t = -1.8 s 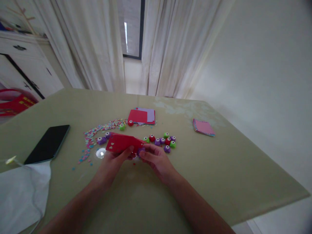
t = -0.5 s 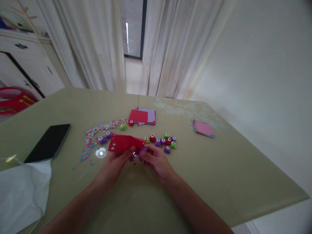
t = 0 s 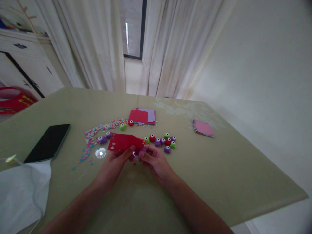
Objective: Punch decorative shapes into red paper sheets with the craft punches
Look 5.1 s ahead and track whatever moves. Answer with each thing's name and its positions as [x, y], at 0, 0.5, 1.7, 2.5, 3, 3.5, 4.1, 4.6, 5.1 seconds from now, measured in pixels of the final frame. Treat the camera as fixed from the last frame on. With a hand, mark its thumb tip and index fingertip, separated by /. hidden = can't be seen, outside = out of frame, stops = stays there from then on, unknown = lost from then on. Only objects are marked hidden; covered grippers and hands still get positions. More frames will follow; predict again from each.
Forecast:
red paper sheet with punched edges: [125, 143] [130, 149] [116, 137] [81, 126] [103, 131] [117, 139] [124, 147] [125, 144] [128, 153]
purple craft punch: [142, 152] [141, 157] [151, 147] hidden hidden hidden hidden hidden hidden
green craft punch: [123, 127] [123, 127] [123, 127] [123, 127] [140, 143] [144, 152] [144, 153] [146, 152] [146, 156]
left hand: [135, 146]/[134, 148] [139, 150]/[135, 155] [127, 141]/[126, 150] [98, 131]/[101, 136] [120, 138]/[117, 141] [129, 146]/[127, 159] [137, 151]/[134, 157] [138, 152]/[135, 152] [138, 157]/[136, 153]
right hand: [138, 153]/[138, 150] [138, 152]/[138, 147] [145, 149]/[146, 145] [129, 139]/[127, 131] [135, 145]/[133, 135] [136, 158]/[144, 148] [136, 161]/[144, 149] [142, 153]/[143, 148] [141, 153]/[143, 151]

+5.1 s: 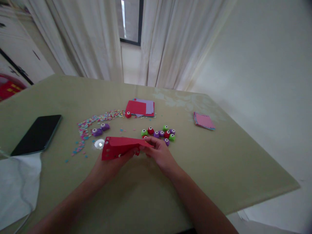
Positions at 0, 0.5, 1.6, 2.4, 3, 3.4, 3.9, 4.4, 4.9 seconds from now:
red paper sheet with punched edges: [124, 146] [122, 147] [122, 138] [121, 138] [122, 140] [122, 139] [122, 145] [122, 144] [113, 133]
left hand: [135, 150]/[132, 146] [136, 148]/[134, 146] [134, 144]/[132, 140] [134, 144]/[130, 145] [134, 145]/[131, 148] [135, 145]/[131, 150] [135, 145]/[132, 153] [135, 147]/[132, 152] [127, 137]/[124, 141]
right hand: [138, 146]/[140, 143] [140, 141]/[141, 142] [138, 146]/[139, 141] [137, 151]/[138, 143] [136, 152]/[136, 143] [136, 149]/[136, 144] [136, 148]/[133, 146] [134, 147]/[134, 145] [134, 148]/[137, 139]

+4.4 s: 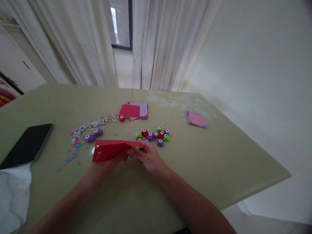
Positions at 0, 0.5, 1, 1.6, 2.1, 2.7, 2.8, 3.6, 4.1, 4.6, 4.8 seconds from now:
red paper sheet with punched edges: [115, 148] [105, 137] [111, 139] [113, 139] [119, 141] [125, 136] [124, 136] [127, 137] [79, 127] [71, 126] [88, 128]
green craft punch: [136, 148] [134, 148] [144, 140] [145, 145] [144, 150] stops
left hand: [128, 150]/[126, 155] [119, 140]/[117, 145] [118, 144]/[115, 146] [119, 147]/[116, 156] [123, 150]/[119, 157] [119, 146]/[113, 159] [119, 146]/[113, 159] [118, 146]/[114, 157] [82, 135]/[87, 145] [77, 135]/[79, 138] [89, 135]/[88, 137]
right hand: [126, 150]/[127, 148] [126, 151]/[130, 141] [140, 141]/[141, 134] [138, 146]/[136, 141] [141, 142]/[137, 139] [139, 142]/[140, 148] [139, 142]/[139, 148] [142, 139]/[142, 146] [124, 149]/[124, 150] [100, 138]/[96, 133] [111, 141]/[109, 138]

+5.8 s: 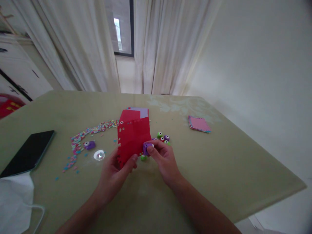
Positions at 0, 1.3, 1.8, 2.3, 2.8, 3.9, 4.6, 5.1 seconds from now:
red paper sheet with punched edges: [134, 138] [119, 139] [122, 140] [125, 142] [126, 143] [123, 142] [126, 135] [122, 129]
purple craft punch: [148, 149] [139, 155] [142, 153] [141, 153] [141, 153] [140, 154] [151, 151] [152, 153]
purple craft punch: [90, 145] [90, 145] [90, 145] [90, 145] [90, 145] [90, 145] [90, 145] [102, 148]
left hand: [138, 154]/[133, 153] [130, 149]/[128, 148] [133, 150]/[131, 149] [134, 151]/[132, 147] [135, 152]/[134, 150] [133, 151]/[130, 149] [129, 145]/[128, 147] [123, 138]/[117, 142]
right hand: [147, 145]/[145, 145] [133, 163]/[145, 141] [135, 160]/[146, 138] [140, 153]/[140, 147] [140, 153]/[139, 150] [136, 159]/[138, 151] [147, 147]/[146, 144] [54, 154]/[59, 145]

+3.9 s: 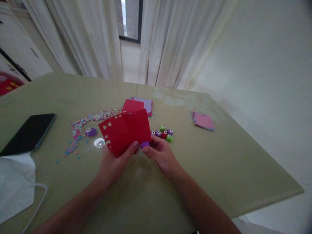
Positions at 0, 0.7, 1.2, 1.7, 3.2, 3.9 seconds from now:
red paper sheet with punched edges: [126, 131] [130, 125] [126, 118] [117, 119] [127, 130] [131, 130]
purple craft punch: [145, 146] [154, 143] stops
purple craft punch: [91, 132] [91, 132] [103, 136] [116, 142] [145, 143] [143, 143]
left hand: [136, 142]/[134, 139] [133, 135]/[131, 137] [126, 127]/[120, 131] [125, 132]/[128, 134] [136, 140]/[137, 140] [138, 140]/[138, 139]
right hand: [141, 150]/[141, 142] [150, 139]/[149, 136] [55, 138]/[60, 129] [107, 150]/[106, 137] [142, 140]/[141, 141] [142, 140]/[143, 144]

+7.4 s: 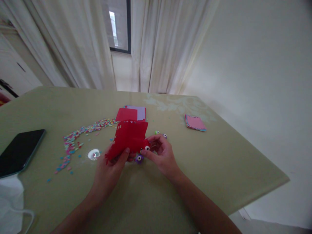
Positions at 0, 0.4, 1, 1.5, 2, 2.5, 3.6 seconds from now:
red paper sheet with punched edges: [129, 138] [132, 141] [133, 142] [133, 142] [132, 142] [129, 140] [91, 124]
red craft punch: [145, 146] [144, 149] [144, 152] [144, 152] [143, 153] [143, 151] [171, 137]
left hand: [132, 148]/[130, 148] [134, 153]/[134, 152] [135, 153]/[134, 155] [135, 153]/[135, 153] [135, 153]/[134, 153] [133, 151]/[133, 152] [99, 134]/[98, 135]
right hand: [140, 152]/[148, 141] [141, 154]/[143, 144] [140, 153]/[139, 149] [139, 152]/[137, 148] [138, 154]/[138, 152] [138, 154]/[139, 146] [168, 137]/[167, 133]

